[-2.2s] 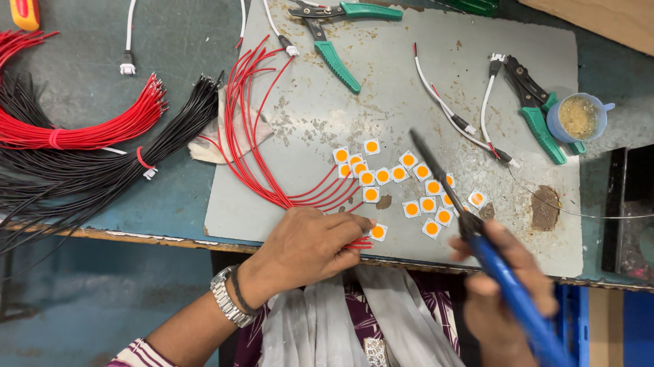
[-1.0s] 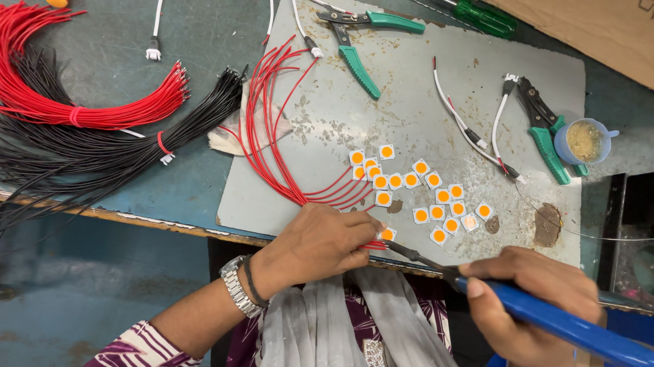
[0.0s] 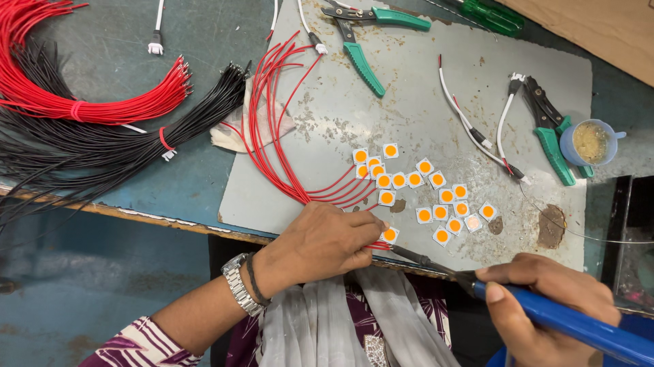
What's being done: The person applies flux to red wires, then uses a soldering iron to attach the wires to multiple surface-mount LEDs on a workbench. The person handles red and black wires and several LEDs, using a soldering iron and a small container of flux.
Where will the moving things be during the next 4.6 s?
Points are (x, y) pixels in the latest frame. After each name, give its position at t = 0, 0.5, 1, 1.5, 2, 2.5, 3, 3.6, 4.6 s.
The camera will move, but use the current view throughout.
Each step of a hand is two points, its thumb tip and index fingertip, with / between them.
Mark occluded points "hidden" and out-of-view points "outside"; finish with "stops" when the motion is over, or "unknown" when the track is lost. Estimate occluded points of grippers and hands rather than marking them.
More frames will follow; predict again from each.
blue soldering iron: (511, 297) (545, 255) (439, 223) (428, 223) (433, 230) (526, 283) (515, 299) (521, 295) (529, 287)
small bunch of red wires: (266, 163) (257, 145) (263, 142) (263, 146) (264, 154) stops
square LED chip: (389, 236) (376, 177) (385, 172) stops
square LED chip: (442, 236) (442, 236) (404, 228) (404, 238) (397, 236) stops
left hand: (369, 251)/(375, 234) (358, 215)/(354, 209) (358, 214)/(362, 202) (366, 247)/(364, 241) (372, 260)/(372, 240) (370, 262)/(375, 237) (370, 261)/(377, 238) (371, 260)/(375, 239) (375, 254)/(380, 236)
right hand: (493, 288)/(493, 270) (546, 274)/(549, 252) (412, 244)/(424, 226) (405, 248)/(419, 229) (405, 247)/(423, 228) (538, 290)/(554, 276) (509, 300)/(509, 280) (513, 295)/(513, 269) (519, 284)/(515, 262)

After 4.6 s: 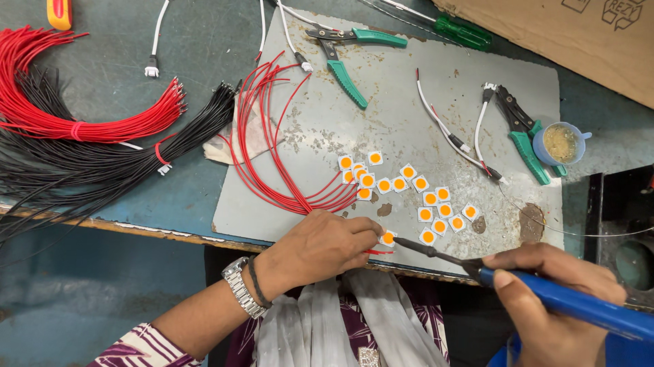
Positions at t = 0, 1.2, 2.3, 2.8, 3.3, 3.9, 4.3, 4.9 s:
blue soldering iron: (511, 281) (425, 222) (420, 226) (475, 245) (500, 286) (486, 288) (497, 282) (404, 144)
square LED chip: (388, 238) (360, 181) (365, 192) stops
square LED chip: (428, 236) (428, 236) (383, 235) (385, 235) (385, 235) (385, 235) (385, 235) (372, 215)
left hand: (367, 259)/(371, 241) (335, 210)/(341, 195) (364, 255)/(363, 246) (366, 254)/(364, 243) (366, 253)/(365, 243) (368, 252)/(364, 244) (370, 255)/(367, 242) (358, 229)/(354, 221)
right hand: (502, 279)/(497, 258) (395, 242)/(415, 225) (389, 247)/(411, 230) (459, 271)/(476, 239) (495, 284)/(492, 269) (455, 278)/(455, 268) (479, 274)/(476, 264) (400, 167)/(398, 138)

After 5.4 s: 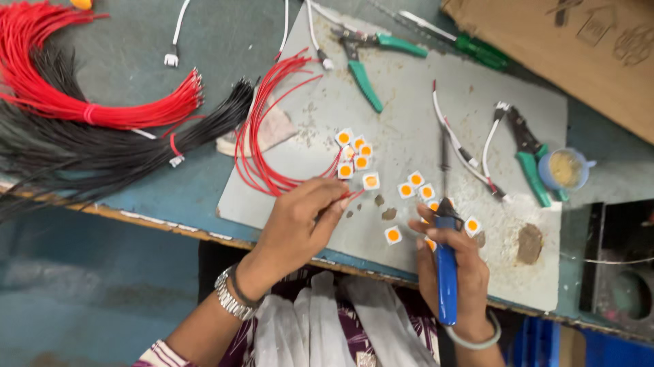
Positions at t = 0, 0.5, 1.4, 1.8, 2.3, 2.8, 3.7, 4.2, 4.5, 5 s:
blue soldering iron: (446, 229) (427, 233) (437, 250) (524, 315) (506, 303) (507, 310) (501, 313) (497, 311) (519, 306) (493, 259)
small bunch of red wires: (255, 158) (270, 158) (266, 164) (267, 166) (268, 169) (268, 169) (268, 168) (267, 168) (268, 167) (264, 160)
square LED chip: (392, 236) (395, 244) (389, 250) stops
left hand: (346, 200)/(347, 188) (363, 243)/(370, 229) (364, 270)/(366, 253) (367, 265)/(378, 246) (370, 264)/(372, 249) (371, 261)/(376, 247) (372, 264)/(371, 255) (371, 263)/(369, 253) (373, 264)/(371, 255) (368, 266)/(365, 253)
right hand: (417, 236)/(433, 223) (402, 246)/(416, 235) (410, 264)/(425, 248) (542, 302)/(531, 303) (497, 292)/(494, 281) (504, 298)/(507, 292) (499, 298)/(502, 292) (484, 294)/(489, 288) (529, 294)/(529, 292) (457, 262)/(475, 250)

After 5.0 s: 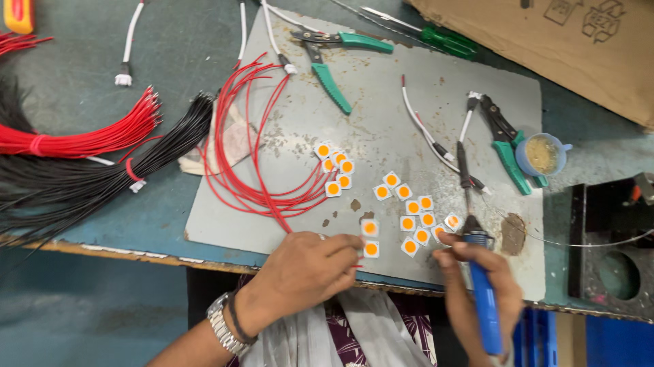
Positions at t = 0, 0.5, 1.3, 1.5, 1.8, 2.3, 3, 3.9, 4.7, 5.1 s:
blue soldering iron: (478, 253) (427, 246) (413, 247) (413, 249) (485, 267) (505, 317) (486, 318) (493, 317) (513, 297) (504, 269)
small bunch of red wires: (235, 173) (237, 172) (236, 175) (237, 177) (235, 177) (235, 176) (234, 177) (234, 178) (236, 178) (228, 160)
square LED chip: (371, 249) (369, 211) (381, 218) stops
square LED chip: (410, 246) (410, 246) (381, 257) (380, 257) (379, 256) (379, 256) (379, 256) (379, 256) (378, 253) (374, 229)
left hand: (352, 272)/(348, 259) (337, 244)/(344, 228) (356, 275)/(349, 270) (360, 276)/(355, 266) (364, 275)/(359, 265) (365, 276)/(360, 268) (364, 276)/(362, 266) (367, 274)/(362, 266) (364, 268)/(363, 259) (357, 233)/(302, 166)
right hand: (443, 258)/(459, 245) (384, 265)/(414, 244) (389, 266)/(406, 251) (390, 270)/(405, 255) (486, 299)/(502, 261) (508, 303)/(510, 287) (466, 305)/(472, 296) (482, 301)/(485, 289) (516, 288)/(515, 281) (518, 264)/(510, 254)

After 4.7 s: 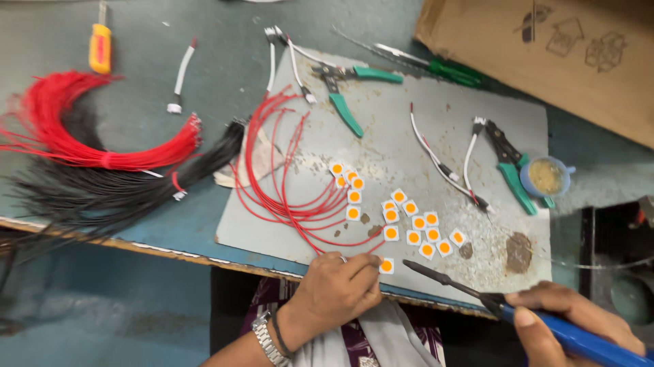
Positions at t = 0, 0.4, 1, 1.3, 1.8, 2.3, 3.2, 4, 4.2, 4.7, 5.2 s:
blue soldering iron: (521, 316) (522, 293) (560, 314) (576, 301) (368, 202) (432, 202) (503, 198) outside outside hidden hidden
small bunch of red wires: (261, 192) (253, 176) (252, 187) (252, 165) (275, 128) (361, 228) (396, 201) stops
square LED chip: (386, 265) (382, 241) hidden hidden hidden hidden hidden hidden hidden hidden hidden
large bundle of black wires: (138, 190) (138, 190) (138, 190) (138, 190) (138, 190) (138, 190) (155, 197) (155, 163) (155, 155) (193, 212) (165, 210)
left hand: (373, 280)/(372, 271) (367, 245)/(318, 182) (296, 237)/(295, 239) (296, 223)/(291, 214) (268, 122)/(287, 144) (355, 185)/(369, 187) (224, 183)/(205, 151) (193, 144)/(172, 142) (192, 170)/(176, 172) (233, 216)/(229, 209) (199, 223)/(225, 209)
right hand: (524, 307)/(523, 300) (535, 288)/(527, 277) (592, 330)/(585, 322) (605, 338)/(600, 316) (346, 263)/(357, 224) (375, 234)/(417, 210) (478, 204)/(495, 194) outside outside (340, 240)/(335, 218) (235, 222)/(212, 209)

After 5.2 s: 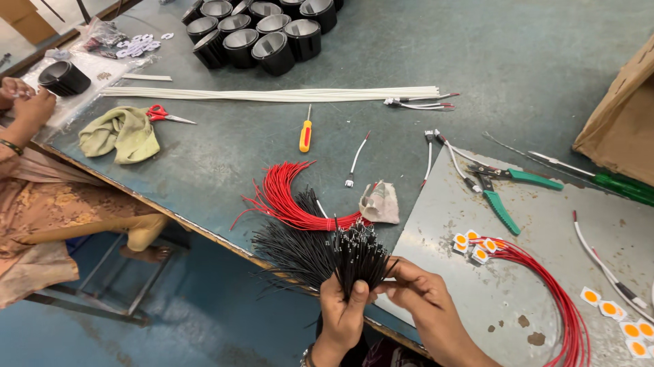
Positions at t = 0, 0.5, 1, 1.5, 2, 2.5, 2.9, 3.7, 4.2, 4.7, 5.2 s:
large bundle of black wires: (332, 263) (324, 263) (324, 261) (325, 260) (329, 262) (334, 266) (325, 265) (340, 265) (333, 238) (331, 251) (331, 251)
small bunch of black wires: hidden hidden hidden hidden hidden hidden (382, 265) (439, 258) outside outside outside
left hand: (361, 282)/(374, 274) (351, 282)/(370, 285) (352, 281)/(366, 293) (355, 280)/(365, 296) (356, 282)/(371, 289) (375, 301)/(369, 285) (364, 285)/(368, 280) (387, 259)/(378, 255) (400, 247)/(385, 211) outside/(225, 361) outside
right hand: (388, 289)/(368, 272) (374, 287)/(359, 274) (373, 290)/(359, 272) (367, 285)/(361, 274) (368, 283)/(365, 280) (370, 281)/(364, 279) (375, 279)/(365, 274) (475, 255)/(453, 253) outside outside outside

